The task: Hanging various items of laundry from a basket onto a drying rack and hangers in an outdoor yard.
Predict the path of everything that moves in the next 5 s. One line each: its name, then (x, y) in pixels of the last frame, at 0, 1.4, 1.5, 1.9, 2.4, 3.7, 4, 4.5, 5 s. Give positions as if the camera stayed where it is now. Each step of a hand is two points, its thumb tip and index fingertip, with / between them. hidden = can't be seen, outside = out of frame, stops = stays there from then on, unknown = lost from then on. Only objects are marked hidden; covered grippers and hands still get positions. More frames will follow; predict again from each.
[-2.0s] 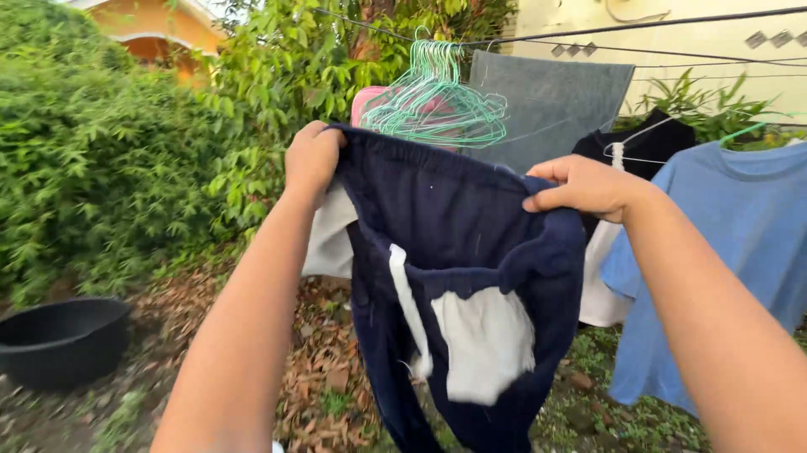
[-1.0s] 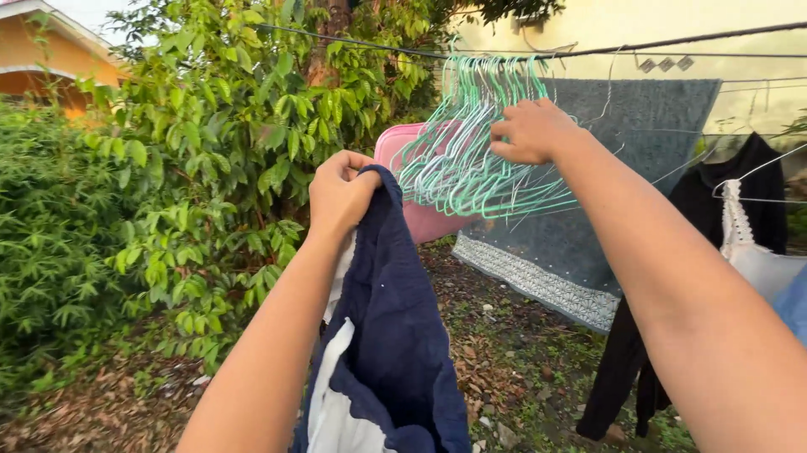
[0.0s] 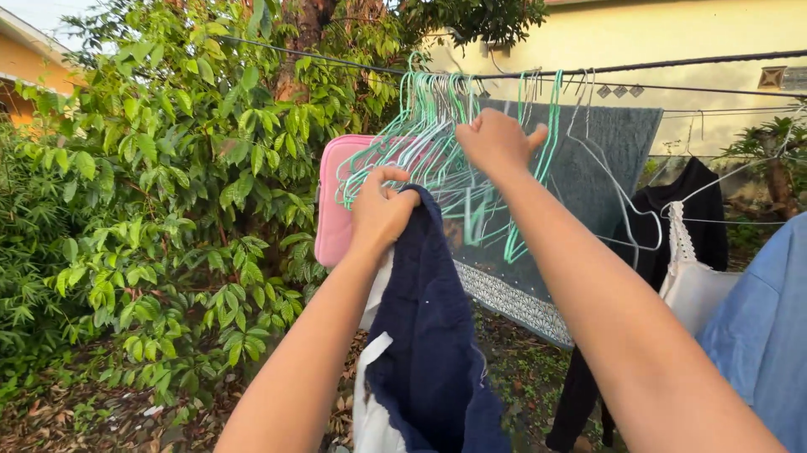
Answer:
navy pants with white pockets: (422, 333) (500, 439) (531, 440) outside outside outside outside outside outside
pale blue wire hanger: hidden (745, 414) (726, 432) outside outside outside outside outside outside
dark woven mat: hidden hidden hidden outside outside (718, 208) (728, 170) outside outside
left hand: (414, 200)/(404, 181) (546, 354)/(541, 346) (585, 350)/(579, 339) (598, 301)/(586, 300) outside (595, 149)/(587, 150) (636, 108)/(612, 89) outside outside
right hand: (467, 129)/(477, 139) outside (805, 402)/(762, 412) outside outside outside outside outside outside

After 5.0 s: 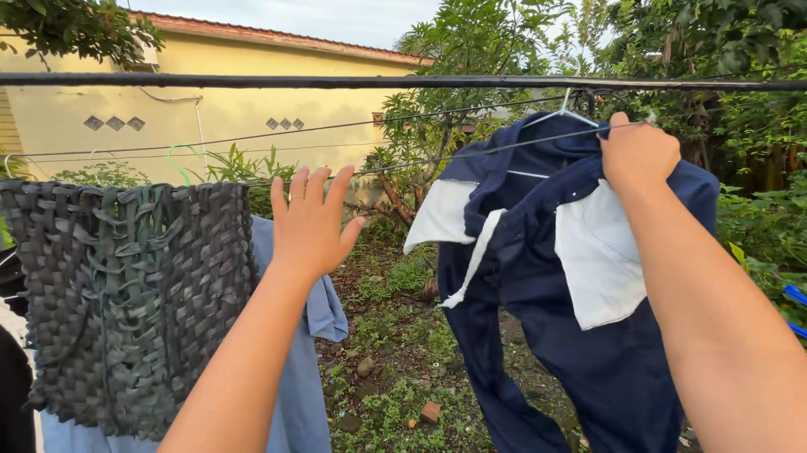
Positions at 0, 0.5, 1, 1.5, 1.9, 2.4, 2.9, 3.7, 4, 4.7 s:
navy pants with white pockets: (574, 271) (599, 353) outside stops
pale blue wire hanger: (559, 136) (570, 189) hidden hidden hidden hidden hidden hidden hidden hidden
left hand: (361, 217)/(349, 165) (368, 241)/(346, 159) outside outside outside outside outside outside outside outside
right hand: (595, 143)/(617, 137) (589, 216)/(635, 181) outside outside outside outside outside unknown

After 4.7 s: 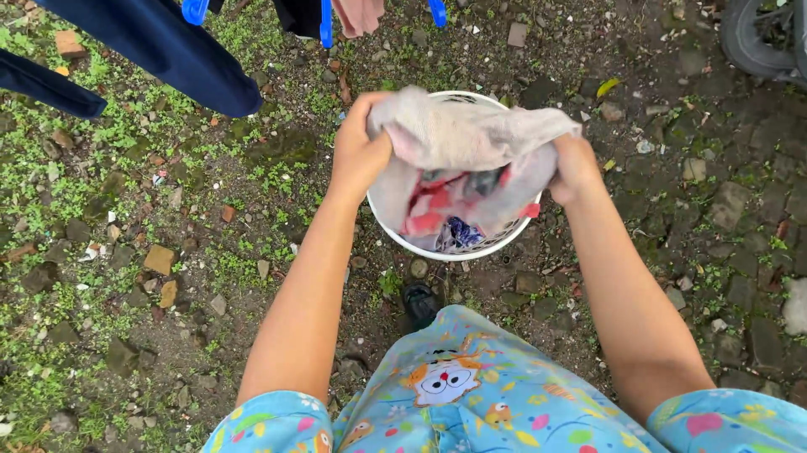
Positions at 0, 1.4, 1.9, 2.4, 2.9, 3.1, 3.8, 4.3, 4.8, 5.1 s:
red and pale pink printed towel: (467, 157) outside outside outside outside outside outside outside outside outside
left hand: (390, 125)/(390, 95) outside unknown
right hand: (544, 125)/(531, 123) outside outside unknown

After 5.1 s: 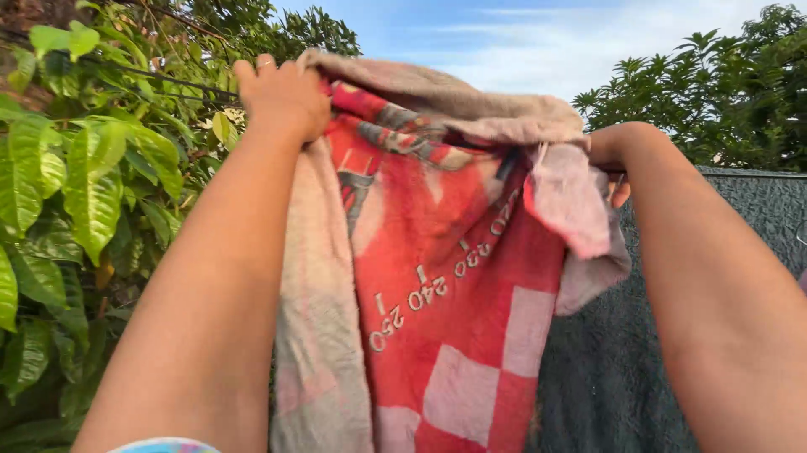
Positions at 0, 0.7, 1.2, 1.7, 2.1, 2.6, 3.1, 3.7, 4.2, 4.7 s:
red and pale pink printed towel: (435, 258) (446, 283) (453, 259) (445, 270) (497, 264) (410, 218) (440, 200) (558, 277) (497, 291) (376, 340)
left hand: (326, 97)/(308, 76) (313, 132)/(305, 107) (490, 157)/(456, 131) (468, 112)/(469, 117) (558, 119)/(510, 110) (429, 27)/(435, 52) (339, 9)/(316, 20) (330, 60)/(344, 70) (215, 56)/(194, 38) unknown
right hand: (560, 162)/(574, 189) (673, 75)/(668, 70) (566, 159)/(609, 144) (548, 153)/(533, 169) (413, 194)/(411, 167) (461, 105)/(420, 97) outside/(570, 15) outside (742, 131)/(711, 147) (621, 258)/(612, 271)

